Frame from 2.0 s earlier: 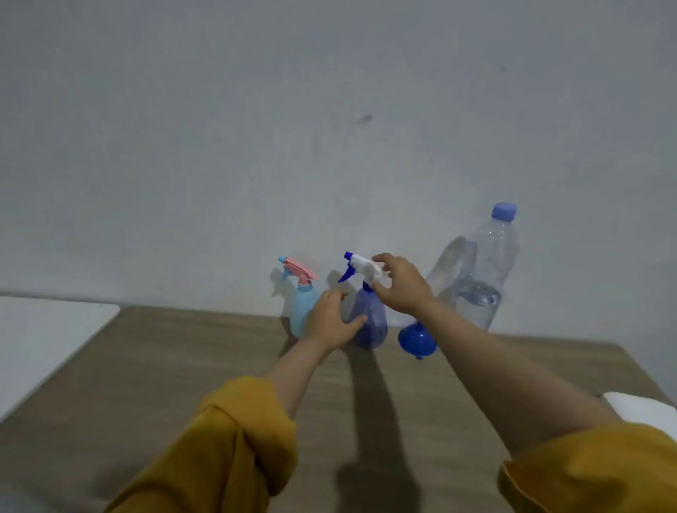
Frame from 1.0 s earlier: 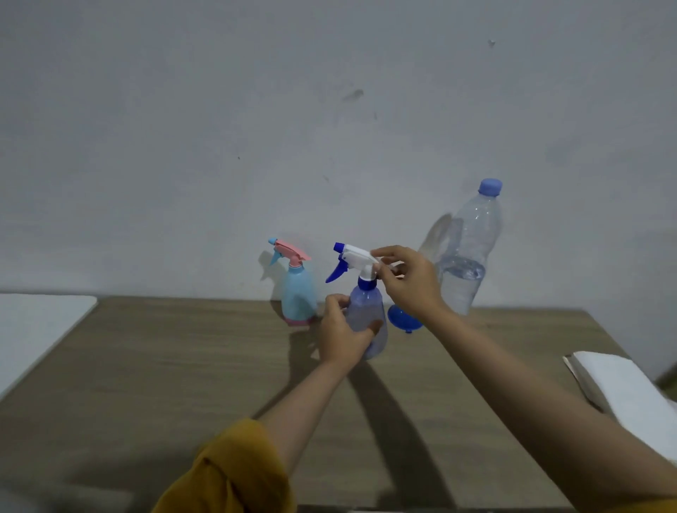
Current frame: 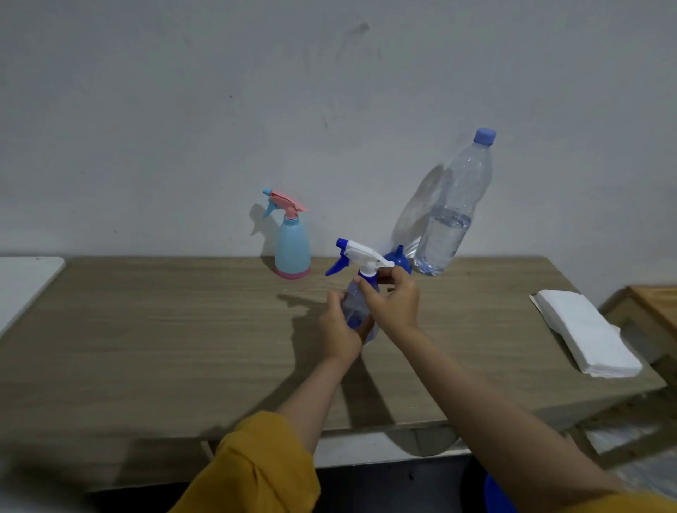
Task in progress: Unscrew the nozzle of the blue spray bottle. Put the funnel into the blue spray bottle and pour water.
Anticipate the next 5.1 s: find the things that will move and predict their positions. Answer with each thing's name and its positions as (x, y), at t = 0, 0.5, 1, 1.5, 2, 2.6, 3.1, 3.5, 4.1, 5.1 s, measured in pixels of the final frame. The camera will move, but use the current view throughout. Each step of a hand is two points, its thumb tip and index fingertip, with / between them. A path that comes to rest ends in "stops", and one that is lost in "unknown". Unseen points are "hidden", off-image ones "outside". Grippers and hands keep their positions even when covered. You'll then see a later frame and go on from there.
white and blue spray nozzle with tube: (363, 257) (363, 263) (364, 267) (369, 265) (375, 223) (437, 193) (407, 306) (404, 310) stops
blue funnel: (399, 260) (399, 260) (399, 260) (399, 260) (399, 260) (399, 260) (399, 260) (399, 260) (393, 267) (381, 240)
left hand: (364, 307)/(356, 303) (371, 319)/(354, 299) (380, 315)/(357, 299) stops
right hand: (358, 278)/(373, 275) (361, 283)/(382, 257) (365, 287)/(376, 255) (370, 288)/(374, 250) (380, 242)/(387, 208) (449, 216)/(454, 189) (424, 313)/(420, 296) (420, 312)/(420, 297) (406, 268)/(380, 251) (387, 260)/(401, 230)

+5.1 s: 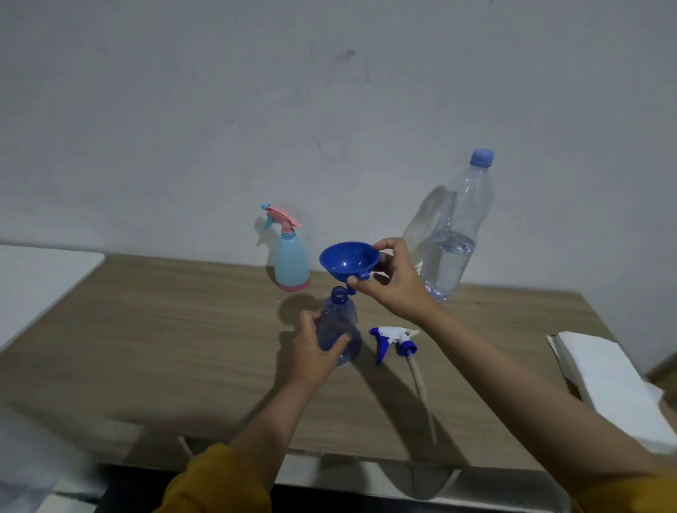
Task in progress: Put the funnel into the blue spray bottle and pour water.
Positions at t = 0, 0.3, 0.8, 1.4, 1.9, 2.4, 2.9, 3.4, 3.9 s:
blue funnel: (349, 261) (344, 260) (341, 278) stops
large clear water bottle: (456, 228) (456, 228) (456, 228) (456, 228) (462, 227) (503, 260) (513, 314) (507, 312) (506, 310)
light blue bottle cap: (482, 158) (482, 158) (482, 158) (482, 158) (485, 159) (553, 166) (564, 227) (568, 229) (576, 230)
left hand: (349, 337)/(326, 320) (350, 336)/(326, 321) (349, 335)/(319, 315) (456, 305)/(425, 277) (491, 213)/(451, 183) (547, 247)/(497, 196) (554, 315)/(501, 252) (551, 316)/(502, 252) (547, 314)/(500, 252)
right hand: (351, 282)/(371, 252) (341, 282)/(366, 257) (339, 313)/(367, 265) (469, 226)/(487, 196) (475, 162)/(478, 149) (539, 163)/(544, 152) (536, 224)/(548, 215) (553, 233)/(564, 208) (558, 233)/(589, 206)

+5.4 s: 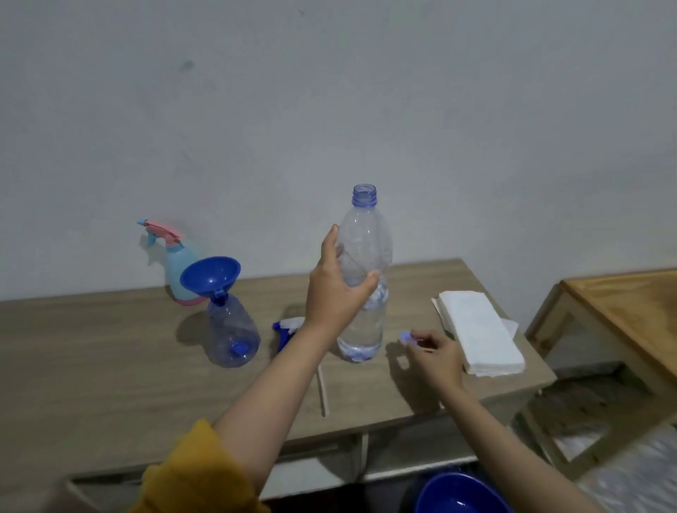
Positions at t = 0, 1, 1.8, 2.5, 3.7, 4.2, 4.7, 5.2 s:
large clear water bottle: (363, 275) (346, 273) (323, 341) (329, 341) (340, 335) (347, 338) (323, 329) (345, 269)
light blue bottle cap: (407, 337) (402, 356) stops
left hand: (379, 275)/(336, 228) (248, 281)/(179, 251) (227, 287)/(198, 258) (224, 289)/(200, 254) stops
right hand: (402, 344)/(409, 336) (319, 268)/(364, 208) (265, 316)/(246, 253) (257, 307)/(224, 248) (251, 305)/(221, 255) (257, 304)/(228, 255) (246, 296)/(224, 230) (315, 250)/(334, 184)

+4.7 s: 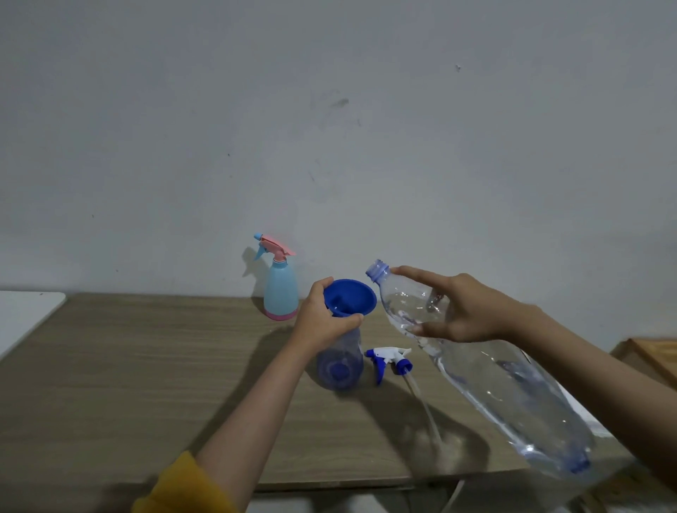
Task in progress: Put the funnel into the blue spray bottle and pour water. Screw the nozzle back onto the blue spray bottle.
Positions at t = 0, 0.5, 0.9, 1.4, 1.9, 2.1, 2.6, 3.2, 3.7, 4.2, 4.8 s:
translucent blue spray bottle body: (340, 359) (340, 359) (340, 359) (340, 359) (345, 354) (343, 353) (317, 362) stops
white and blue spray nozzle with tube: (388, 355) (388, 355) (388, 355) (388, 355) (388, 355) (388, 355) (388, 355) (388, 355) (387, 356) (383, 230) (327, 221)
blue funnel: (349, 298) (347, 299) (346, 299) (349, 298) (340, 297) (353, 286) (377, 354) (359, 401) stops
large clear water bottle: (479, 370) (483, 310) (488, 317) (493, 313) stops
left hand: (363, 315)/(335, 277) (360, 314)/(333, 278) (360, 316)/(335, 279) (370, 318)/(320, 272) (359, 334)/(341, 319) (355, 337)/(341, 323) (330, 349)/(314, 334) stops
right hand: (410, 328)/(394, 261) (467, 289)/(500, 229) (475, 299)/(533, 255) (409, 290)/(421, 259) (322, 312)/(324, 271) (335, 295)/(331, 260) (365, 362)/(381, 337) (347, 418)/(377, 385) (397, 364)/(399, 352) (391, 251)/(397, 220) (330, 250)/(342, 221)

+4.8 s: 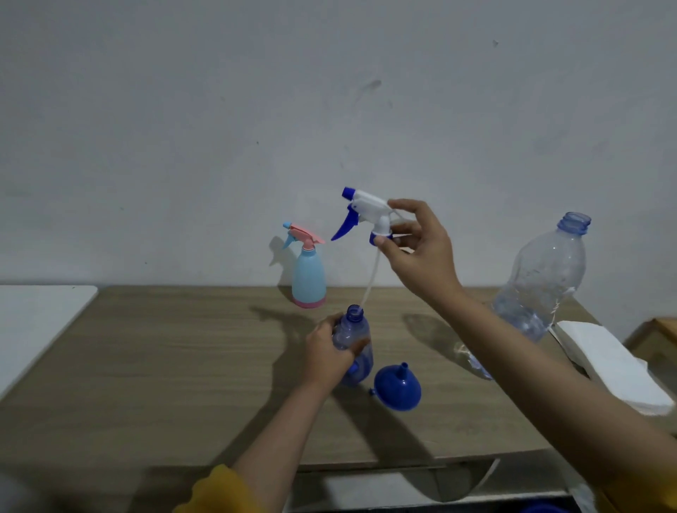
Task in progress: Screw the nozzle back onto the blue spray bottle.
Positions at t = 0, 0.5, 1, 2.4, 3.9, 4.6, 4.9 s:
white and blue spray nozzle with tube: (370, 208) (347, 290) (351, 289) (357, 289) (369, 292) (363, 290) (361, 286)
right hand: (375, 237)/(389, 208) (355, 314)/(357, 286) (350, 320)/(356, 304) (352, 317)/(352, 299) (347, 315)/(357, 308) (349, 309)/(355, 302) (352, 308)/(355, 294)

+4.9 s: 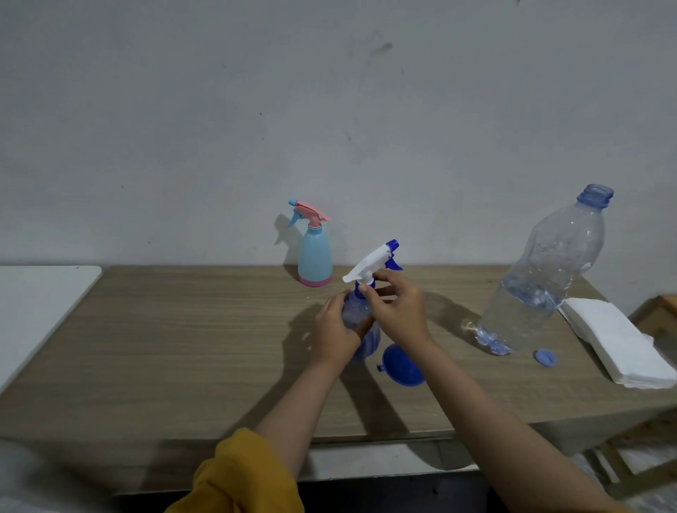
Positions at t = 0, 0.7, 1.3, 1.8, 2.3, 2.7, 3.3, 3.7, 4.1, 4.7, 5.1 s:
right hand: (362, 285)/(365, 272) (364, 285)/(367, 272) (360, 291)/(368, 278) (353, 292)/(369, 284) stops

